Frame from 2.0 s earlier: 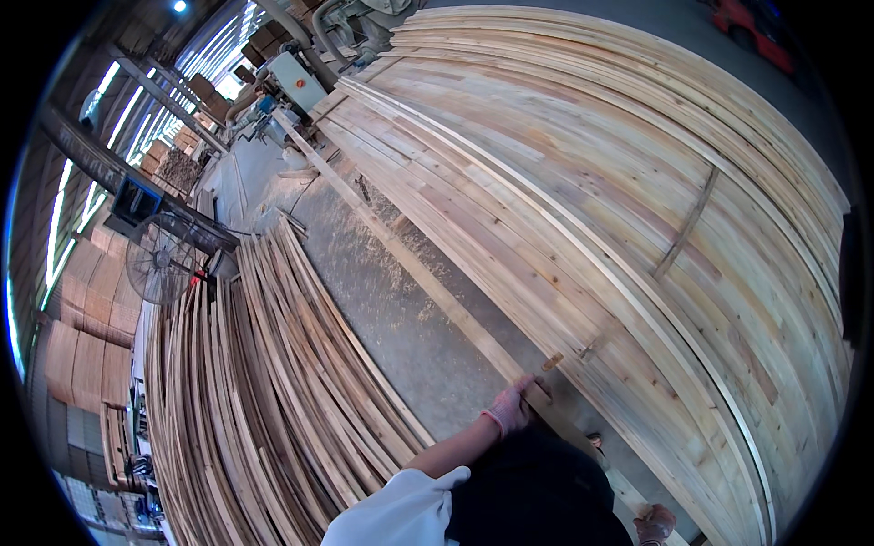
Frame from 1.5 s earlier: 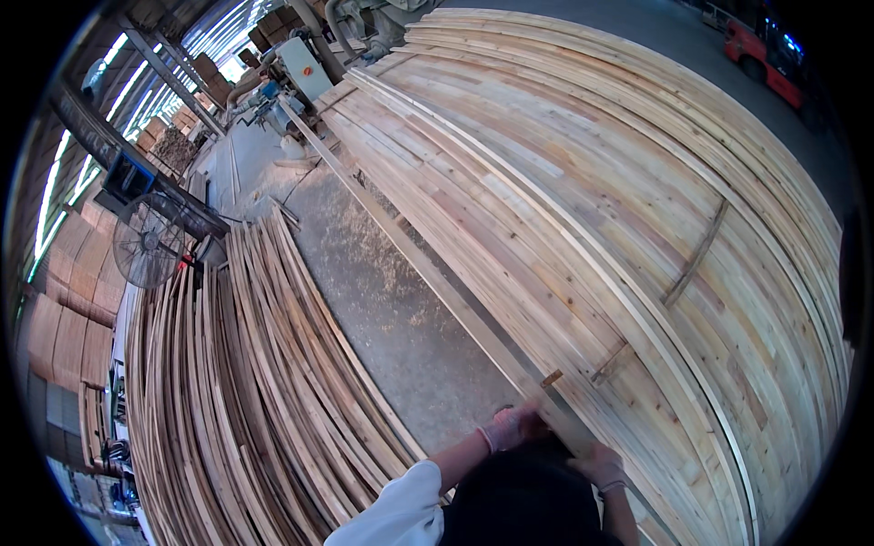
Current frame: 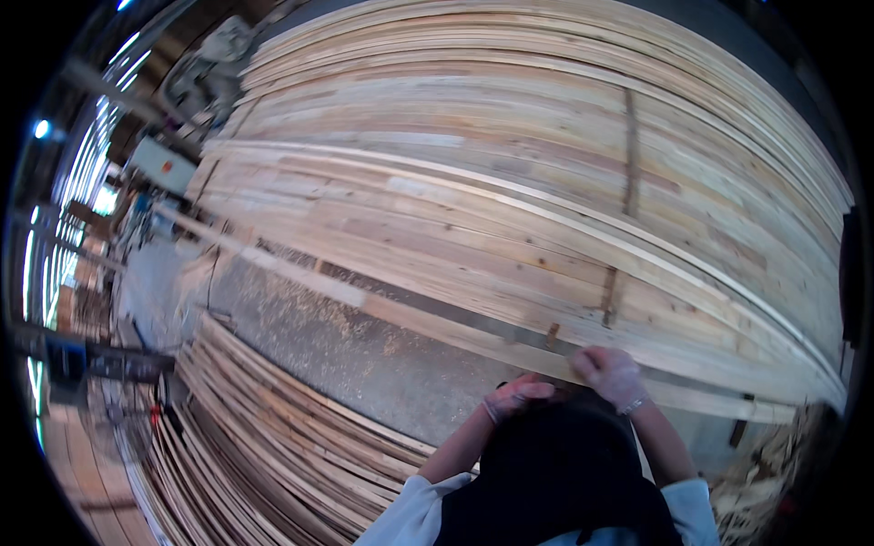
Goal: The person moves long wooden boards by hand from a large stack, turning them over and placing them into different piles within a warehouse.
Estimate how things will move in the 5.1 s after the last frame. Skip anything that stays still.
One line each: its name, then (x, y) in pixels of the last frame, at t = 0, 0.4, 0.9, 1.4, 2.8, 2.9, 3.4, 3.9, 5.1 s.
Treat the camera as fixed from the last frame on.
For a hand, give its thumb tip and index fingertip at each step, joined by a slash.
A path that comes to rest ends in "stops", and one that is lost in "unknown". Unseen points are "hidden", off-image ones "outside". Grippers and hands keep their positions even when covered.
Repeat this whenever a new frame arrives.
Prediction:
long pale wooden board: (457, 334) (527, 334) (546, 327) (375, 274) (186, 222) (186, 222) (186, 222) hidden hidden
long pale wooden board: (610, 254) (610, 254) (610, 254) (610, 254) (607, 246) (596, 266) (498, 339) (508, 359) (499, 377)
left hand: (543, 387)/(561, 376) (473, 348)/(482, 354) (540, 383)/(553, 378) (475, 359)/(496, 355) (521, 363)/(540, 358) (529, 356)/(548, 350) (546, 347)/(557, 354) (548, 361)/(558, 368) (527, 378)/(532, 375)
right hand: (578, 367)/(582, 361) (617, 384)/(625, 382) (600, 389)/(604, 381) (713, 306)/(719, 287) (713, 321)/(718, 293) (706, 338)/(711, 314) (662, 420)/(664, 406) (702, 426)/(700, 441) (715, 402)/(716, 405)

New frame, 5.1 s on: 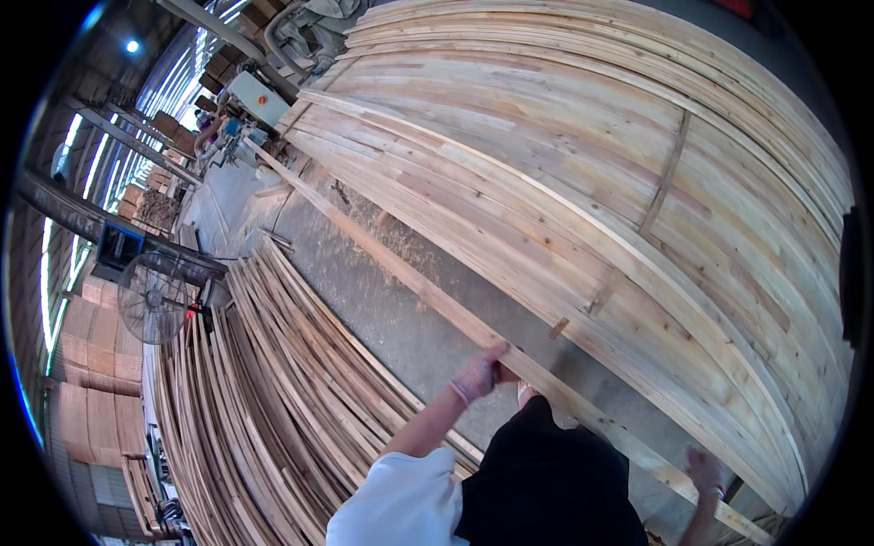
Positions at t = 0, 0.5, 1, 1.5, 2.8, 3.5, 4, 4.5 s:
long pale wooden board: (489, 340) (426, 260) (398, 235) (473, 297) (269, 142) stops
long pale wooden board: (617, 254) (617, 254) (617, 254) (617, 254) (617, 254) (617, 254) (618, 254) (542, 311)
left hand: (506, 342)/(516, 345) (390, 224)/(397, 227) (532, 374)/(558, 363) (471, 301)/(476, 308) (440, 296)/(454, 297) (491, 355)/(509, 355) (507, 339)/(519, 342) (564, 338)/(585, 343)
right hand: (690, 453)/(692, 459) (688, 410)/(682, 429) (569, 341)/(580, 342) (569, 415)/(569, 412) (683, 368)/(697, 351) (727, 334)/(729, 324) (714, 351)/(726, 336) (631, 432)/(638, 416)

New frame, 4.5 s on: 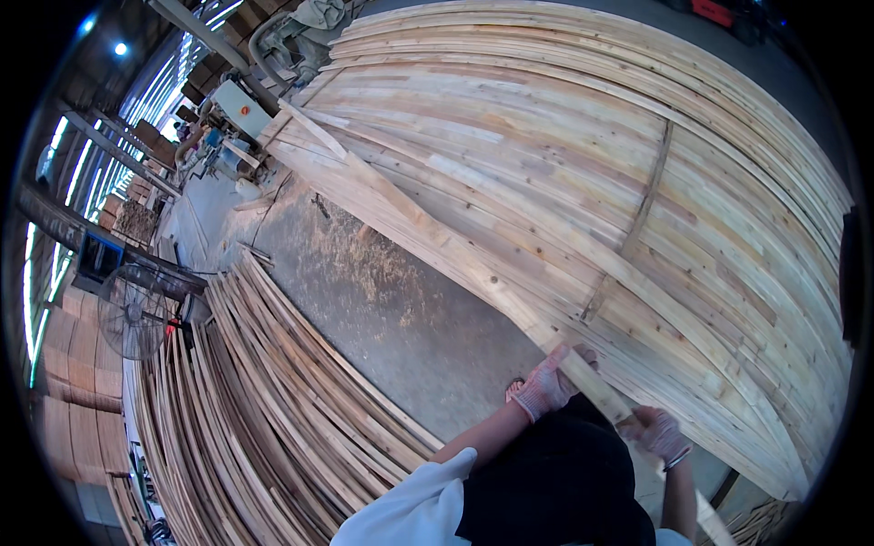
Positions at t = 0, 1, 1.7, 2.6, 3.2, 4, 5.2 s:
long pale wooden board: (530, 321) (503, 368) (503, 369) (415, 265) (481, 324) (439, 279) (265, 161)
long pale wooden board: (608, 262) (608, 262) (608, 262) (608, 262) (608, 262) (608, 262) (538, 335)
left hand: (556, 345)/(576, 348) (507, 359)/(521, 362) (527, 375)/(537, 378) (411, 270)/(434, 274) (462, 319)/(466, 325) (499, 327)/(494, 341) (534, 329)/(563, 330)
right hand: (629, 431)/(634, 414) (667, 495)/(681, 481) (678, 443)/(684, 431) (582, 359)/(590, 368) (585, 372)/(602, 371) (580, 383)/(592, 379) (662, 483)/(671, 466)

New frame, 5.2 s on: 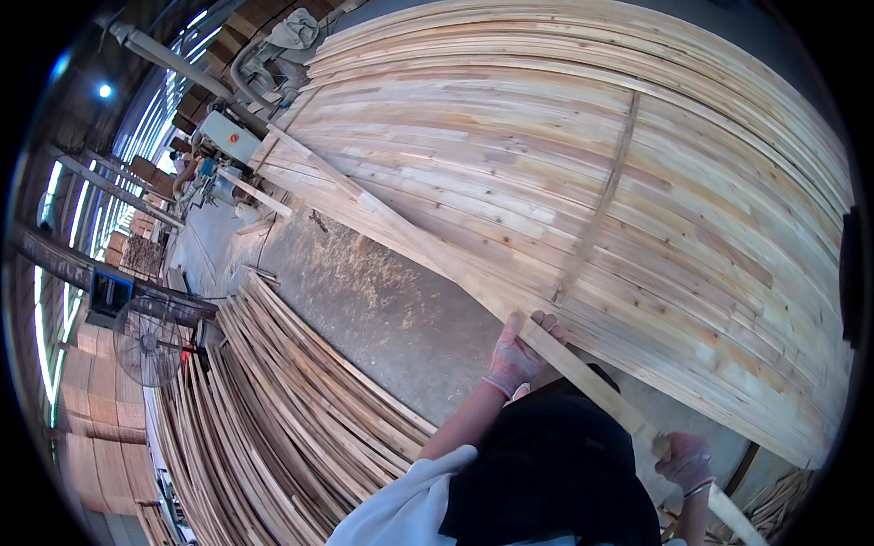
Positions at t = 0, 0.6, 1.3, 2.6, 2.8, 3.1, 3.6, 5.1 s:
long pale wooden board: (516, 319) (487, 327) (489, 339) (473, 333) (454, 311) (407, 272) (394, 275) (307, 221)
left hand: (512, 314)/(541, 313) (498, 318)/(509, 327) (524, 363)/(536, 365) (511, 349)/(524, 359) (442, 294)/(457, 296) (377, 247)/(389, 245) (489, 365)/(513, 358) (400, 278)/(403, 286)
right hand: (661, 466)/(670, 449) (679, 494)/(693, 478) (628, 437)/(642, 418) (756, 456)/(760, 455) (744, 431)/(739, 441) (668, 369)/(667, 388) (450, 305)/(461, 298) (513, 361)/(530, 355)

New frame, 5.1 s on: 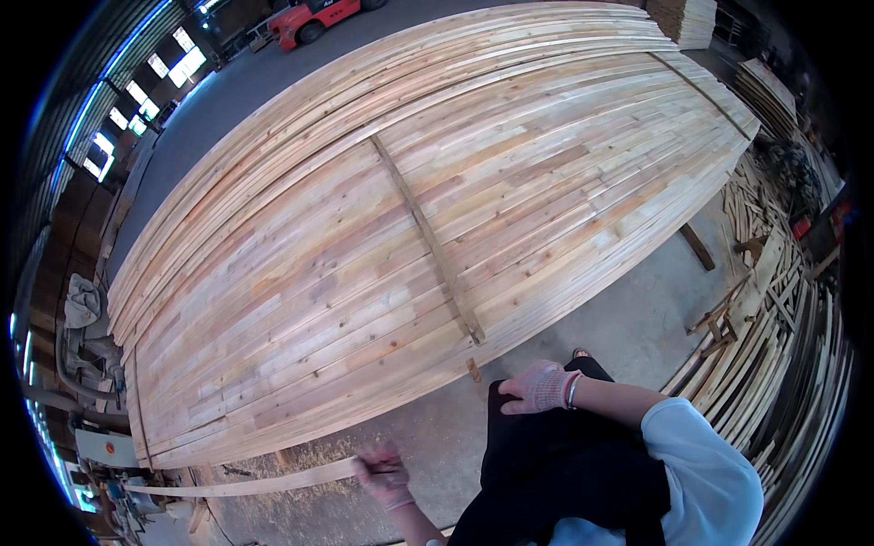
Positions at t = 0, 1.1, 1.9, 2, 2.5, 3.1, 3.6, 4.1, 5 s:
left hand: (355, 458)/(365, 461) (590, 258)/(574, 240) (601, 243)/(581, 212) (600, 243)/(584, 213) (663, 156)/(650, 141) (715, 168)/(710, 142) (711, 168)/(707, 145) (723, 156)/(715, 140) (746, 131)/(746, 140)
right hand: (505, 411)/(507, 393) (658, 324)/(658, 326) (689, 319)/(687, 325) (687, 306)/(685, 314) (712, 263)/(712, 273) (763, 272)/(758, 280) (755, 290)/(752, 296) (769, 242)/(768, 248) (781, 170)/(780, 173)

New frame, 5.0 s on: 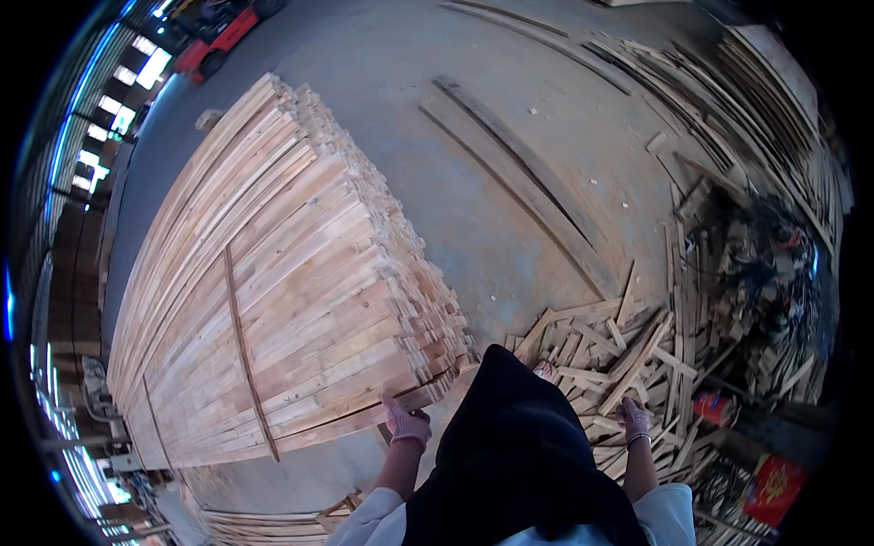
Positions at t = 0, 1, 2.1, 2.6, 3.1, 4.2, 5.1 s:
bunch of long wooden boards: (205, 253) (205, 253) (179, 283) (205, 337) (210, 359) stops
second bunch of long wooden boards: (188, 238) (188, 238) (188, 238) (188, 238) (188, 238) (200, 272) (203, 306)
left hand: (382, 394)/(399, 398) (410, 426)/(419, 425) (418, 419)/(437, 416) (412, 421)/(422, 427) (409, 425)/(419, 421) (420, 420)/(444, 423) (419, 432)/(452, 437)
right hand: (626, 397)/(623, 399) (418, 120)/(419, 130) (293, 121)/(292, 141) (331, 232)/(334, 244) (314, 229)/(324, 234) (300, 138)/(305, 160) (307, 109)/(309, 115)

